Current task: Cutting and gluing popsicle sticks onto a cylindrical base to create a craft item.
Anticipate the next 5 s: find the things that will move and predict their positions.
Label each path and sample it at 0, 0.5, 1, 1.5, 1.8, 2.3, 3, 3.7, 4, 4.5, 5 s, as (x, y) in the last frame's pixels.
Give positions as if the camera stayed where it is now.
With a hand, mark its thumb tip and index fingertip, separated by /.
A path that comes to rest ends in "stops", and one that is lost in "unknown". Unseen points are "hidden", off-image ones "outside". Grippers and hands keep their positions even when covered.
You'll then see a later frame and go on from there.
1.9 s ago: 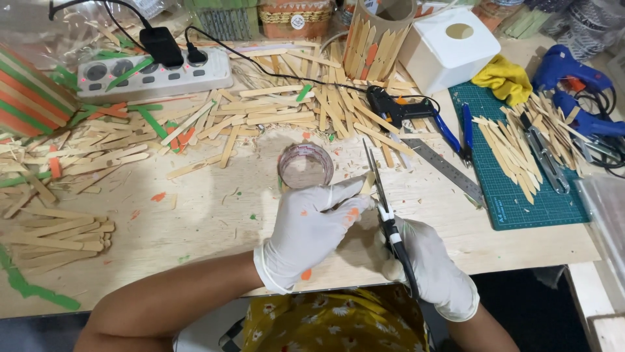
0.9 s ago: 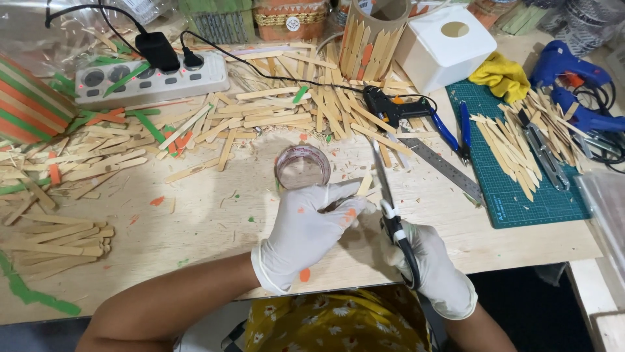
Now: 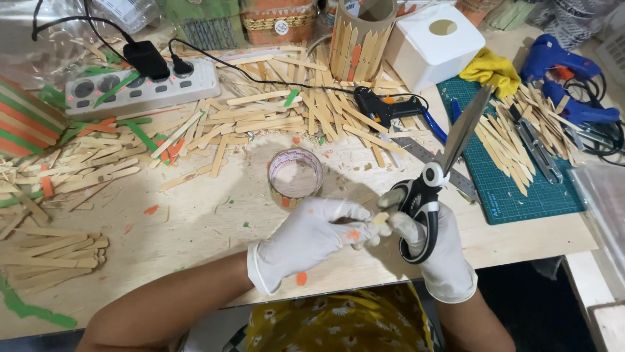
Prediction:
black and white scissors: (431, 184) (374, 225) (371, 226) (370, 221) (403, 172) (412, 159) (432, 150) stops
black hot glue gun: (379, 108) (379, 108) (379, 108) (379, 108) (379, 108) (379, 108) (379, 108) (379, 108) (379, 108) (373, 97) (375, 79)
short pointed popsicle stick: (379, 220) (359, 193) (357, 194) (353, 189) (325, 145) (282, 104) (310, 154) (326, 114) (323, 115) (316, 100) (316, 103)
left hand: (372, 230)/(375, 225) (351, 212)/(352, 195) (350, 214)/(353, 198) (348, 205)/(349, 192) (332, 155)/(327, 140) (278, 115)/(283, 100) (316, 159)/(318, 148) (298, 109)/(303, 105) (314, 117)/(313, 111) (312, 109)/(309, 102) (312, 112)/(310, 110)
right hand: (385, 213)/(386, 202) (374, 244)/(366, 237) (363, 260)/(362, 256) (363, 253)/(373, 261) (394, 203)/(407, 200) (429, 172)/(431, 145) (320, 151)/(319, 143) (339, 122)/(343, 110) (343, 118)/(340, 107) (401, 119)/(390, 97) (404, 110)/(394, 82)

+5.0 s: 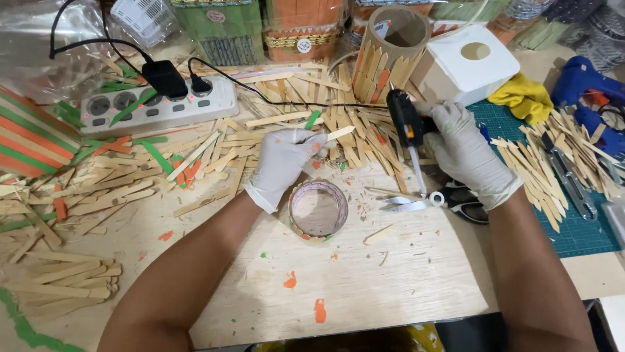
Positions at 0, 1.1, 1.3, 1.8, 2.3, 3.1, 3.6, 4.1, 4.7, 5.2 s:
black hot glue gun: (406, 117) (384, 140) (382, 142) (382, 143) (381, 144) (379, 146) (398, 123) (407, 133) stops
short cardboard ring with sticks: (318, 210) (318, 210) (318, 210) (318, 210) (318, 210) (318, 210) (318, 210) (318, 210) (318, 210) (334, 199)
short pointed popsicle stick: (339, 134) (334, 136) (334, 137) (335, 140) (334, 141) (333, 143) (320, 118) (361, 140) (430, 154) (416, 153)
left hand: (335, 144)/(332, 141) (330, 147)/(328, 142) (329, 149)/(327, 144) (330, 150)/(328, 147) (329, 150)/(327, 145) (329, 151)/(326, 145) (313, 130)/(311, 126) (347, 147)/(353, 152) (359, 199)/(366, 187) (337, 233)/(329, 214)
right hand: (429, 140)/(421, 112) (386, 150)/(389, 143) (384, 155)/(386, 145) (385, 161)/(388, 150) (385, 165)/(390, 153) (380, 164)/(393, 150) (401, 147)/(409, 123) (379, 160)/(378, 138) (407, 163)/(409, 154) (403, 173)/(418, 156)

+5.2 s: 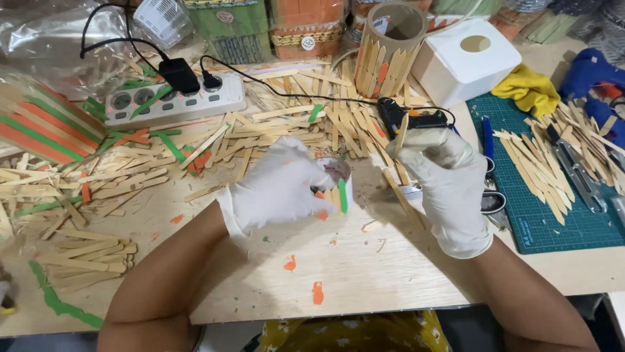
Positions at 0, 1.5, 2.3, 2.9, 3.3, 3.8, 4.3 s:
short cardboard ring with sticks: (331, 185) (346, 163) (343, 164) (343, 165) (343, 166) (340, 159) (338, 164)
short pointed popsicle stick: (401, 134) (350, 151) (351, 158) (349, 159) (349, 161) (349, 164) (348, 175)
left hand: (331, 214)/(323, 197) (355, 174)/(352, 152) (345, 174)/(345, 157) (342, 175)/(342, 157) (344, 180)/(343, 163) (345, 183)/(345, 161) (345, 190)/(347, 172)
right hand: (389, 153)/(404, 137) (359, 170)/(363, 158) (361, 176)/(355, 167) (353, 177)/(352, 166) (359, 180)/(351, 168) (362, 171)/(369, 157) (356, 177)/(353, 173)

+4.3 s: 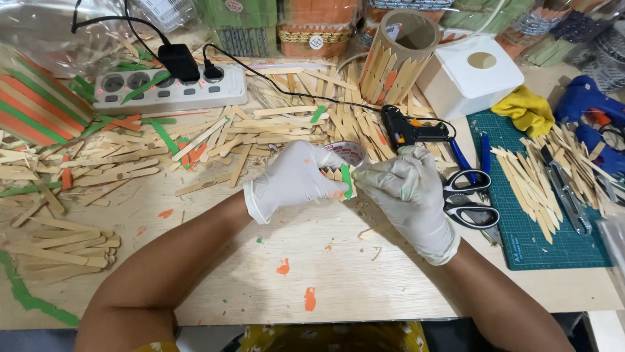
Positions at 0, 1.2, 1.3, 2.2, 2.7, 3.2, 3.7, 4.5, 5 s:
black hot glue gun: (404, 129) (403, 130) (401, 129) (436, 108) (425, 122) (393, 149) (390, 151) (391, 153) (383, 157)
short cardboard ring with sticks: (343, 168) (343, 201) (335, 197) (317, 203) stops
short pointed popsicle stick: (353, 180) (337, 209) hidden hidden hidden hidden hidden hidden hidden
short pointed popsicle stick: (368, 233) (368, 233) (368, 233) (373, 236) (339, 143) (339, 144) (338, 144) (339, 144) (334, 146)
left hand: (348, 196)/(350, 177) (326, 221)/(333, 197) (322, 220)/(329, 197) (353, 230)/(339, 239) (325, 164)/(322, 156) (329, 164)/(325, 158) stops
right hand: (360, 183)/(358, 179) (416, 144)/(421, 122) (419, 144)/(418, 123) (442, 128)/(434, 102) (414, 137)/(415, 117) (386, 161)/(382, 149) (383, 165)/(380, 152) (382, 166)/(385, 156) (378, 169)/(387, 160)

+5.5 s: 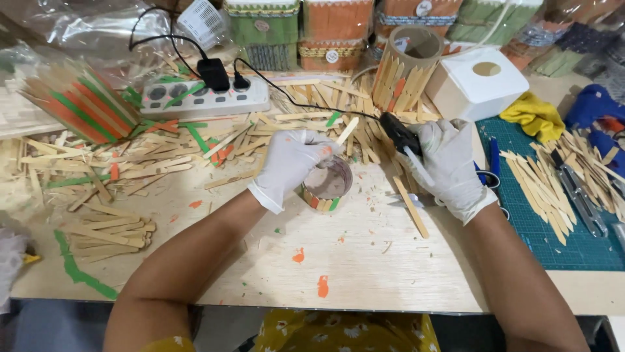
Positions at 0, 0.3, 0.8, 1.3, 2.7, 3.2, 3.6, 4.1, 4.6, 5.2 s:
black hot glue gun: (401, 136) (405, 141) (408, 150) stops
short cardboard ring with sticks: (326, 183) (326, 183) (326, 183) (326, 183) (326, 175) (324, 174) (321, 177) (317, 177) stops
short pointed popsicle stick: (347, 132) (343, 121) (384, 170) (385, 175) (345, 182) (338, 182) (335, 183) (333, 187) (331, 190) (331, 192)
left hand: (335, 150)/(335, 144) (335, 140)/(335, 133) (368, 188)/(369, 178) (375, 194)/(370, 195) (343, 211)/(342, 190) (341, 194)/(336, 186) (335, 189)/(326, 191) (340, 184)/(327, 191) (337, 190)/(324, 190) (335, 198)/(323, 196)
right hand: (406, 157)/(412, 133) (421, 156)/(421, 128) (381, 176)/(376, 162) (379, 187)/(377, 186) (354, 190)/(358, 185) (346, 190)/(347, 187) (341, 195)/(342, 189) (343, 198)/(342, 194) (346, 206)/(343, 201) (344, 208)/(343, 195)

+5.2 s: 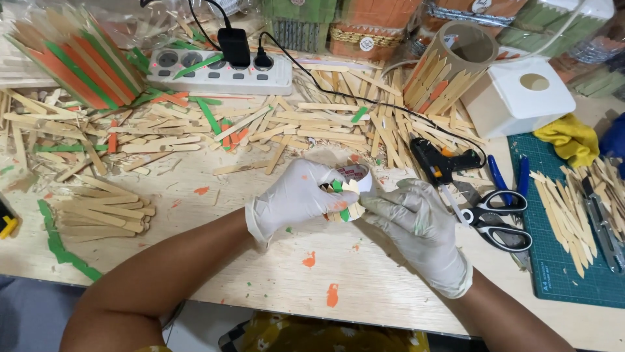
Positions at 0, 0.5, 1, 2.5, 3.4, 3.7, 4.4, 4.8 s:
short cardboard ring with sticks: (349, 191) (350, 189) (350, 190) (349, 191) (347, 192) (344, 190) (347, 192) (340, 177)
short pointed popsicle stick: hidden hidden hidden hidden (348, 194) (347, 198) (349, 209) (350, 199)
left hand: (359, 207)/(346, 202) (357, 204)/(345, 201) (356, 207)/(348, 202) (355, 213)/(346, 205) (353, 207)/(349, 197) (341, 221)/(350, 196) (342, 226)/(350, 203) (344, 218)/(338, 197)
right hand: (366, 218)/(368, 204) (364, 217)/(365, 199) (364, 218)/(366, 200) (359, 219)/(360, 197) (366, 216)/(364, 194) (363, 215)/(368, 198) (355, 217)/(355, 201) (392, 185)/(391, 175)

